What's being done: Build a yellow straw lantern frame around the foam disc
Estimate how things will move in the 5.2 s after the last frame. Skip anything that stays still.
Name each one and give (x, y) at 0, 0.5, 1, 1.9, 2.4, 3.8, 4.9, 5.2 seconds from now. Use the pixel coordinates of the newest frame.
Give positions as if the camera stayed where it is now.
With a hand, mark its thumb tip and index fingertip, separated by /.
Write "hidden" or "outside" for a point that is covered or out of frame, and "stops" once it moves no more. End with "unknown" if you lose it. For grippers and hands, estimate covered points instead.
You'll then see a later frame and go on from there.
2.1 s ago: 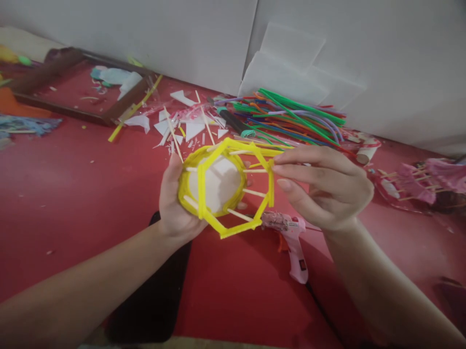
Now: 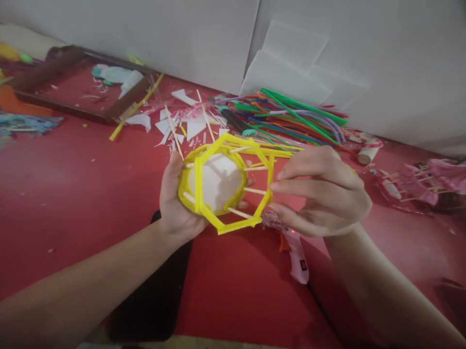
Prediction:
yellow straw lantern frame with foam base: (224, 183) (224, 183) (225, 186) (228, 190) (228, 192) (222, 172) (223, 182) (224, 184)
right hand: (267, 201)/(271, 197) (265, 201)/(272, 199) (280, 205)/(280, 195) (274, 172)/(272, 167) (275, 171)/(277, 170) (267, 192)/(273, 181) (276, 189)/(262, 179) (259, 188)/(251, 195)

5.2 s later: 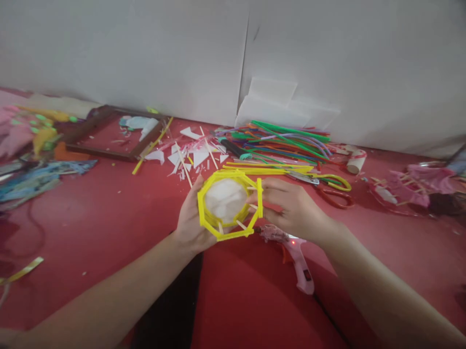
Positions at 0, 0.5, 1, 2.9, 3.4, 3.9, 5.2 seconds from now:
yellow straw lantern frame with foam base: (229, 204) (260, 198) (250, 208) (259, 227) (261, 231) (257, 221) (229, 181)
pink hot glue gun: (293, 247) (293, 247) (293, 247) (293, 247) (293, 247) (293, 247) (308, 230)
left hand: (210, 176)/(242, 177) (235, 232)/(216, 167) (261, 245)/(235, 180) (257, 237)/(235, 200) unknown
right hand: (257, 204)/(251, 210) (277, 176)/(265, 178) (271, 183)/(258, 187) (281, 215)/(286, 217) (281, 219)/(287, 225) (284, 207)/(293, 205) (318, 252)/(315, 251)

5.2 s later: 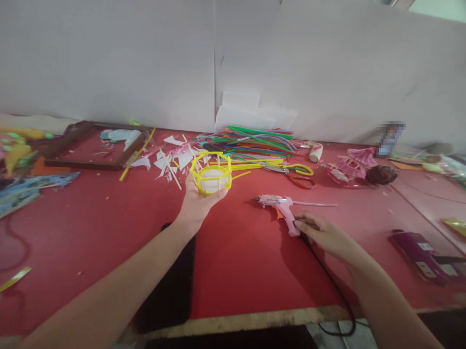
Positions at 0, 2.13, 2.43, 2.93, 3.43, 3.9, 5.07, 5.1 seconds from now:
yellow straw lantern frame with foam base: (212, 174) (243, 194) stops
scissors with red and yellow handles: (288, 172) (270, 142) (242, 148) (237, 150) (254, 146) (246, 151) (279, 143) (280, 146)
pink hot glue gun: (282, 208) hidden (285, 187) stops
right hand: (291, 224)/(291, 226) (269, 170)/(270, 174) (248, 180)/(257, 195) (251, 182)/(254, 197) (269, 152)/(270, 161) (257, 152)/(261, 174) (263, 173)/(260, 172) (265, 172)/(262, 170)

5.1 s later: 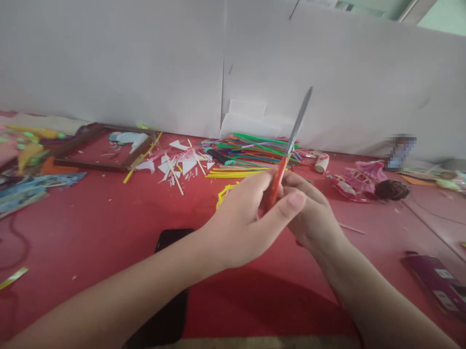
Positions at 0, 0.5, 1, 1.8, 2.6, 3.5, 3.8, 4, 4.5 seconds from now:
yellow straw lantern frame with foam base: (226, 196) (237, 204) (233, 197) (233, 199) (231, 191) (239, 206) (241, 209) (241, 210) (242, 214)
scissors with red and yellow handles: (287, 160) (323, 181) (323, 201) (301, 224) (296, 224) stops
left hand: (302, 191)/(283, 206) (245, 235)/(221, 183) (238, 216)/(225, 190) (214, 184)/(238, 199) (228, 207)/(228, 181) (232, 238)/(239, 192) (234, 247)/(242, 195) (233, 250)/(242, 195) (232, 245)/(241, 202)
right hand: (270, 184)/(266, 181) (303, 195)/(314, 202) (302, 209)/(307, 231) (292, 227)/(297, 227) (281, 227)/(294, 232) (290, 223)/(300, 230) (289, 222)/(300, 233) (291, 222)/(299, 233) (306, 231)/(296, 232)

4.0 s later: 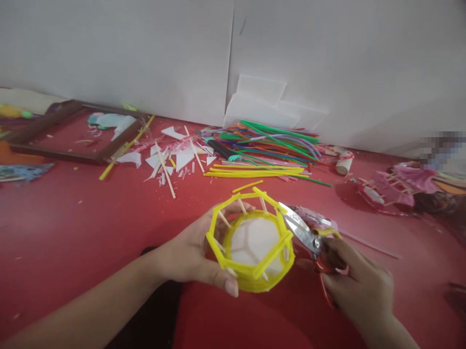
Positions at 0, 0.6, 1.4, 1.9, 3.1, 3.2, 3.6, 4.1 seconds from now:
yellow straw lantern frame with foam base: (251, 241) (252, 245) (234, 211) (220, 190) (218, 213) (228, 219) (233, 236) (232, 244)
scissors with red and yellow handles: (317, 245) (315, 246) (315, 241) (340, 246) (300, 226) (301, 229) (297, 235) (289, 233)
left hand: (237, 311)/(252, 214) (236, 305)/(249, 221) (213, 225)/(227, 190) (206, 195)/(221, 184) (204, 221)/(203, 177) (218, 248)/(209, 193) (229, 278)/(217, 215) (240, 291)/(221, 224)
right hand: (313, 246)/(321, 259) (332, 259)/(316, 256) (301, 246)/(315, 256) (323, 260)/(316, 262) (284, 241)/(309, 249) (288, 244)/(310, 250) (285, 246)/(305, 250) (281, 242)/(294, 242)

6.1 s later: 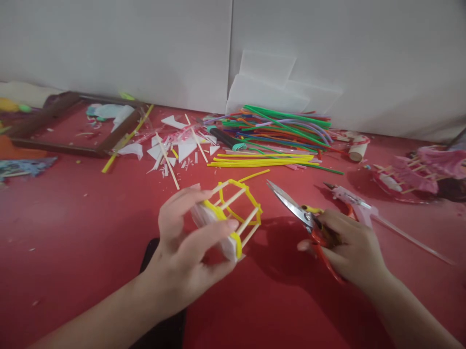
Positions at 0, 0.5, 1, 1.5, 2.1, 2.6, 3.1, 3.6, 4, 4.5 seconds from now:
yellow straw lantern frame with foam base: hidden (224, 215) (221, 206) (217, 199) (218, 202) (221, 204) (223, 207) (225, 207) (220, 201) (217, 229)
right hand: (295, 240)/(315, 237) (299, 235)/(322, 241) (298, 236)/(320, 241) (298, 238)/(319, 241) (302, 228)/(317, 237) (298, 231)/(312, 232) (298, 230)/(315, 236) (301, 233)/(317, 243) (306, 225)/(324, 240) (303, 229)/(312, 237)

